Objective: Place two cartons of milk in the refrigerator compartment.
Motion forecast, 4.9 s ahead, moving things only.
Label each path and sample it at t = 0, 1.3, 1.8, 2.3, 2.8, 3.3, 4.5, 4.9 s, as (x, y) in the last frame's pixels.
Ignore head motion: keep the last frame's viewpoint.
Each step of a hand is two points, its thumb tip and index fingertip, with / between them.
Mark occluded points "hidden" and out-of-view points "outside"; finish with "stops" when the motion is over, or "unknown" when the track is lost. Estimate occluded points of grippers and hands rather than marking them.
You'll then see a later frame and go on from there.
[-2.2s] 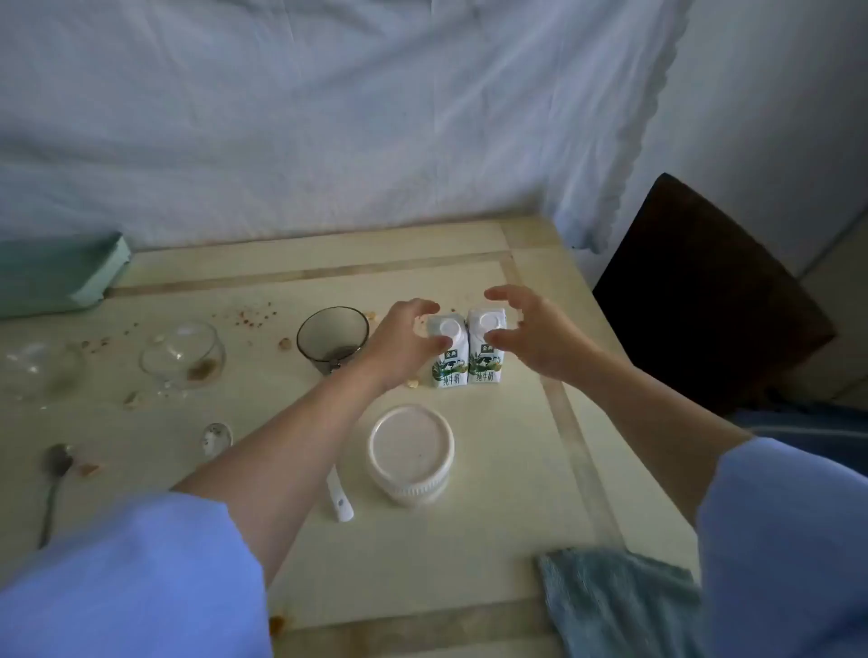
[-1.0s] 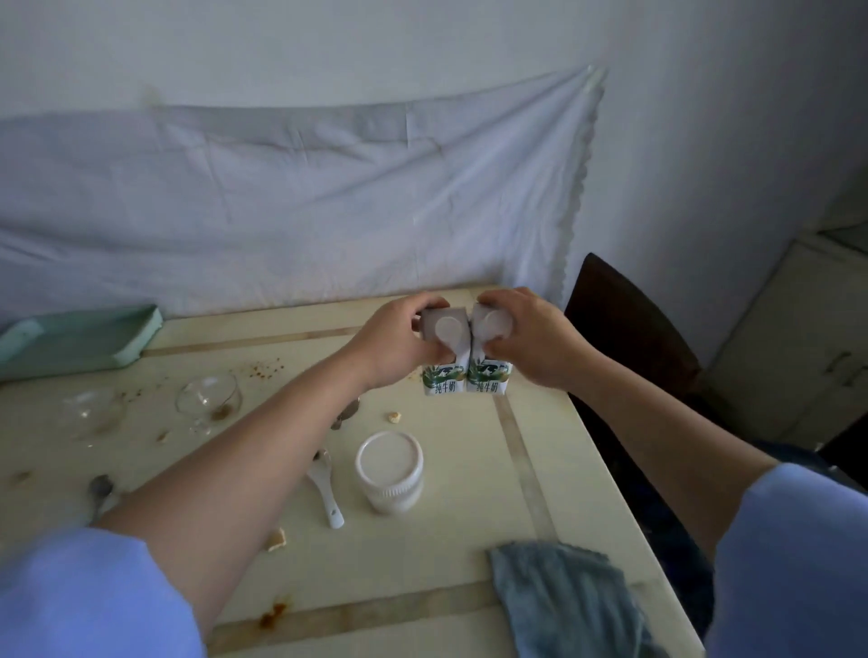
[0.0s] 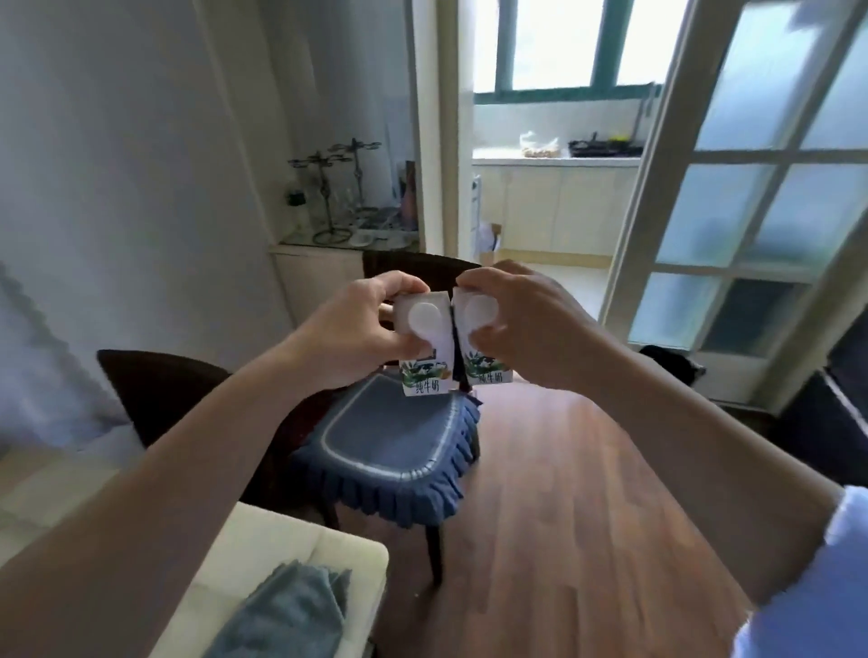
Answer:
white and green milk carton: (425, 346) outside outside outside outside outside outside outside
white and green milk carton: (481, 339) outside outside outside outside outside outside outside
left hand: (435, 352)/(436, 295) outside outside outside outside outside outside outside
right hand: (473, 323)/(447, 269) outside outside outside outside outside outside outside

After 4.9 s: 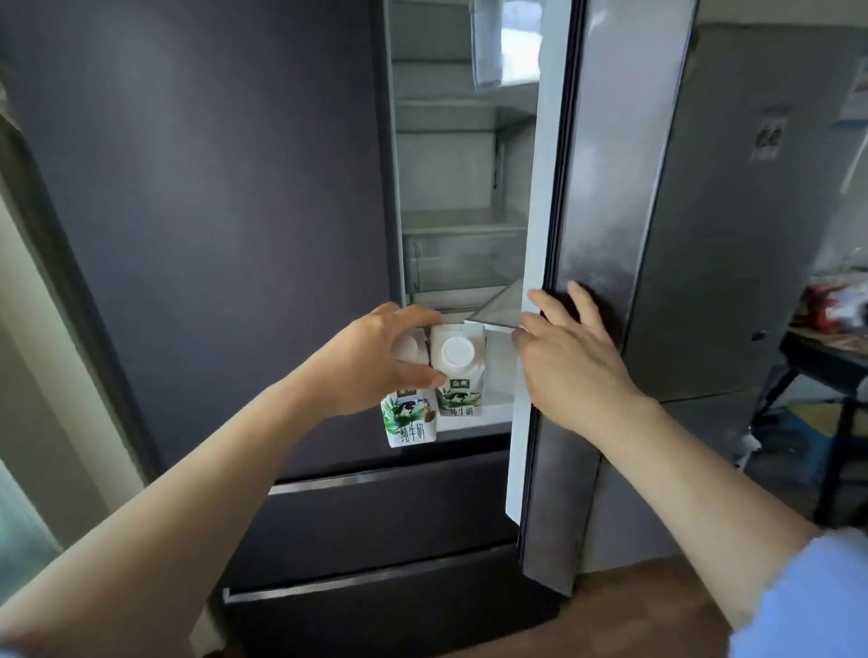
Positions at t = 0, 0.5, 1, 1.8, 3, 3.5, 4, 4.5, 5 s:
white and green milk carton: (410, 395) (441, 349) (460, 214) (447, 195) (463, 188) stops
white and green milk carton: (458, 370) (487, 326) (497, 205) (479, 191) (480, 190) (480, 190) (480, 190) (480, 190) hidden
dark refrigerator door: (604, 244) (713, 232) (713, 232) (713, 232) (713, 232) (713, 232) (713, 232) outside (763, 131)
left hand: (449, 374)/(447, 313) (476, 333)/(477, 276) (475, 209)/(472, 174) (457, 182)/(450, 162) (463, 156)/(460, 140) (487, 147)/(497, 128) (713, 154)/(740, 128) outside (806, 150)/(818, 58)
right hand: (541, 356)/(518, 338) (487, 337)/(490, 272) (489, 195)/(501, 168) (477, 173)/(483, 159) (490, 147)/(483, 138) (530, 115)/(525, 101) (822, 109)/(843, 60) outside (855, 80)/(829, 34)

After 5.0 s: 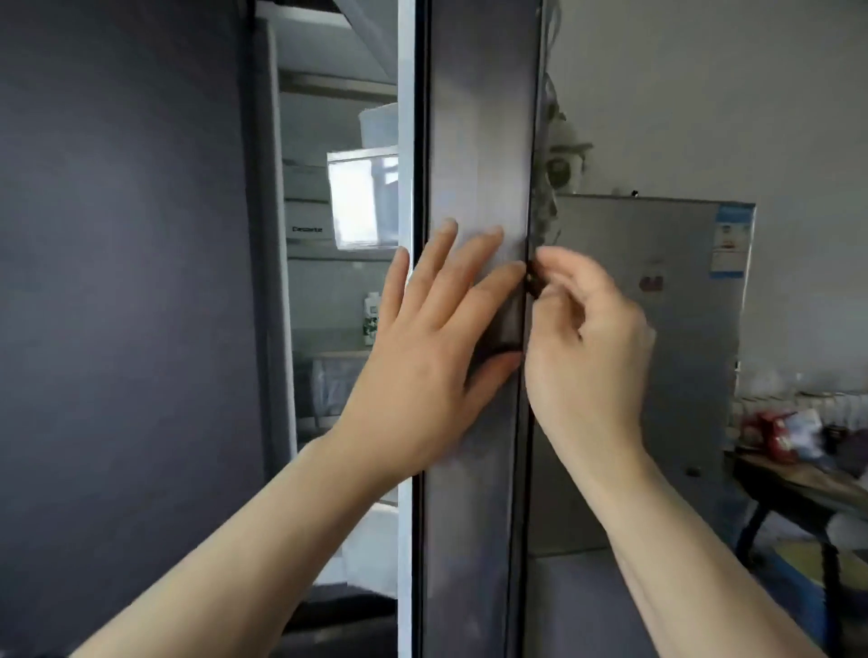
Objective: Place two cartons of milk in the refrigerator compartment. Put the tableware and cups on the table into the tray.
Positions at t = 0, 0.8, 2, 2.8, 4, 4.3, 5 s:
dark refrigerator door: (472, 326) (417, 284) (472, 374) hidden hidden hidden hidden
left hand: (517, 346)/(517, 262) (292, 312)/(279, 248) (668, 430)/(678, 389) unknown
right hand: (557, 283)/(535, 241) (298, 291)/(312, 253) (730, 444)/(759, 394) unknown

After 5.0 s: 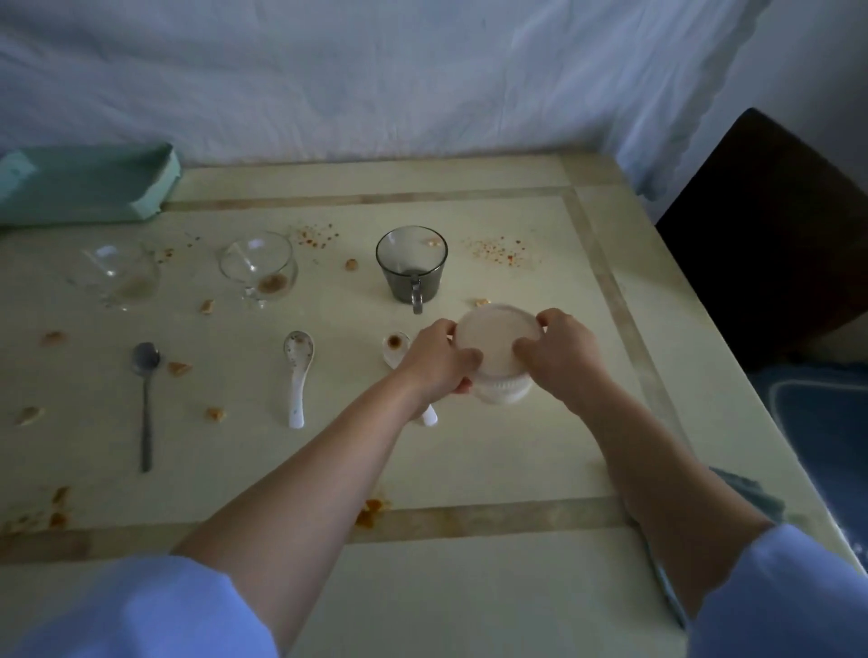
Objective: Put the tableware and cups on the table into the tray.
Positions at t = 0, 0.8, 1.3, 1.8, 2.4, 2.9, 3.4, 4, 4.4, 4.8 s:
white ribbed lidded jar: (498, 353) (129, 92) (165, 141) (186, 156) (193, 160) stops
long metal spoon: (147, 400) (147, 400) (147, 400) (147, 400) (147, 400) (147, 400) (156, 402) (151, 392) (112, 305) (97, 283)
white patterned ceramic spoon: (297, 377) (297, 377) (297, 377) (297, 377) (297, 377) (297, 377) (302, 373) (275, 311) (244, 268) (257, 277)
left hand: (478, 353)/(471, 340) (89, 82)/(94, 77) (136, 133)/(141, 125) (164, 154)/(168, 145) (136, 139)/(140, 131) (163, 295)/(161, 292) (147, 419)/(137, 421) (143, 414)/(144, 414) (111, 323)/(100, 327) (97, 288)/(84, 289)
right hand: (524, 339)/(535, 322) (138, 59)/(162, 46) (175, 122)/(186, 116) (199, 150)/(197, 153) (158, 114)/(158, 110) (222, 283)/(208, 274) (298, 408)/(308, 396) (263, 337)/(266, 341) (231, 265)/(230, 264) (236, 263)/(242, 275)

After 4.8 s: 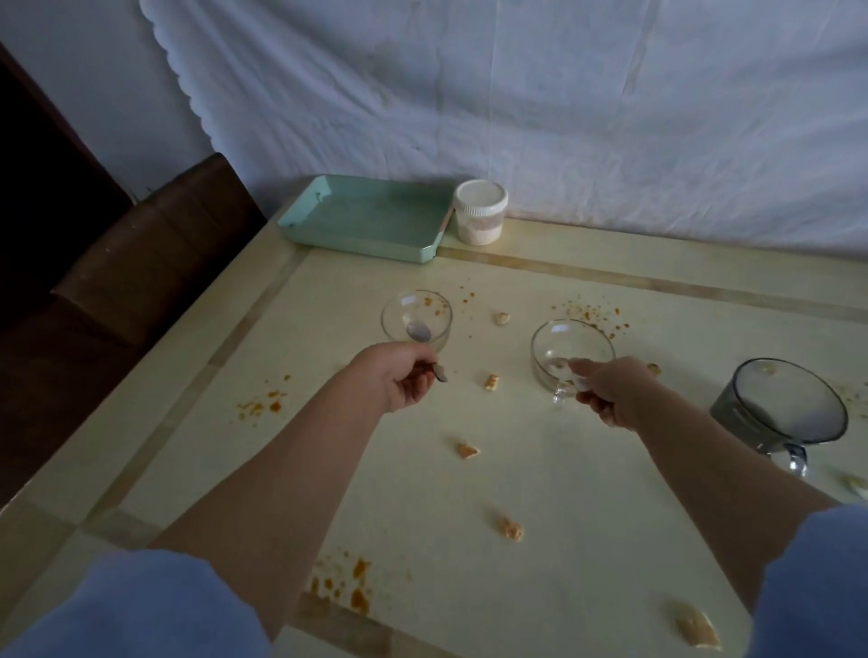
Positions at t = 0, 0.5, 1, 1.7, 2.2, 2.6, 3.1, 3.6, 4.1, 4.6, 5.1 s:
long metal spoon: (429, 353) (428, 340) (425, 337) (425, 337) (425, 337) (425, 337) (425, 337) (425, 337) (425, 337) (436, 338) (347, 223)
white patterned ceramic spoon: (572, 376) (569, 376) (569, 376) (569, 376) (569, 376) (569, 376) (569, 376) (569, 376) (569, 376) (579, 375) (490, 250)
white ceramic spoon with brown stain: (776, 564) (776, 564) (776, 564) (782, 575) (864, 471) (817, 431) (788, 429) stops
clear glass cup: (416, 322) (416, 322) (416, 322) (416, 322) (416, 322) (416, 322) (416, 322) (416, 322) (416, 322) (420, 329) (326, 232)
clear glass cup: (571, 355) (571, 355) (571, 355) (571, 355) (571, 355) (571, 355) (571, 355) (571, 355) (571, 355) (567, 357) (467, 247)
left hand: (434, 362)/(435, 369) (433, 344)/(436, 350) (602, 342)/(611, 351) (776, 488)/(785, 495) (772, 439)/(782, 444) (745, 417)/(753, 422) (734, 436)/(742, 441) (546, 426)/(548, 431) (428, 362)/(427, 360) (418, 358)/(425, 371) (322, 246)/(331, 257)
right hand: (566, 363)/(582, 385) (555, 326)/(555, 345) (702, 408)/(700, 419) (786, 604)/(811, 606) outside/(853, 503) (821, 429)/(832, 436) outside (659, 441)/(658, 432) (550, 399)/(553, 404) (558, 386)/(552, 406) (461, 265)/(456, 290)

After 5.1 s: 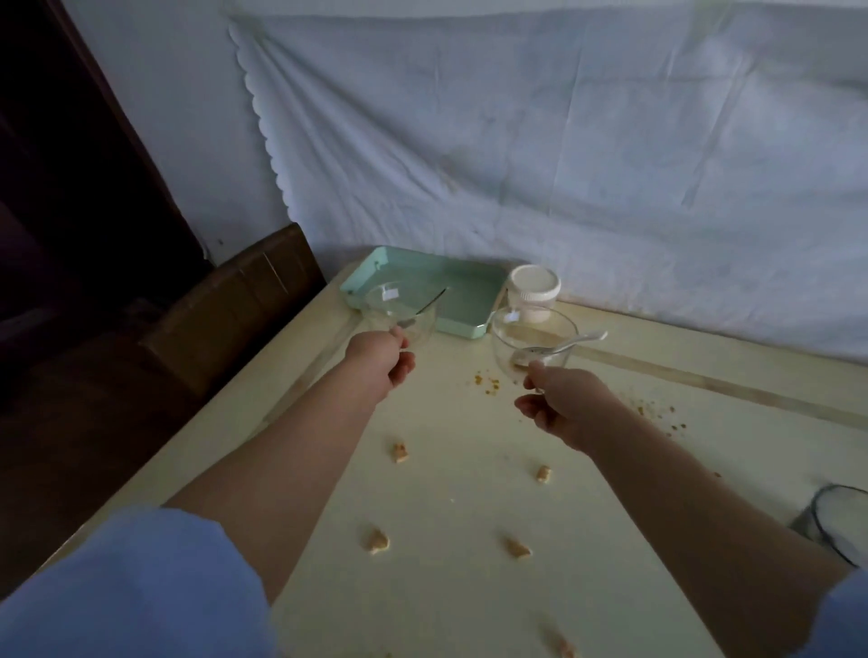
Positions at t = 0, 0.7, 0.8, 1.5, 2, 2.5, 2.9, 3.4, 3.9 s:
long metal spoon: (422, 309) (400, 257) (403, 253) stops
white patterned ceramic spoon: (559, 349) (461, 273) (456, 273) (439, 275) stops
white ceramic spoon with brown stain: outside outside outside outside outside outside outside (635, 359) (474, 278)
clear glass cup: (399, 313) (377, 267) (379, 264) stops
clear glass cup: (534, 342) (445, 269) (440, 269) (425, 272) stops
smoky gray glass mug: (841, 526) (841, 526) (841, 526) (841, 526) (841, 526) outside (866, 543) (617, 341) (473, 274)
left hand: (397, 329)/(407, 342) (379, 276)/(379, 279) (381, 275)/(381, 278) (382, 284)/(384, 279) (540, 360)/(548, 368) (810, 549)/(828, 564) (785, 550)/(804, 566) (577, 351)/(578, 340) (445, 283)/(459, 270)
right hand: (531, 362)/(526, 386) (444, 284)/(438, 297) (439, 284)/(435, 296) (432, 300)/(427, 303) (561, 402)/(553, 394) outside (864, 592)/(856, 601) (626, 378)/(614, 395) (472, 294)/(467, 300)

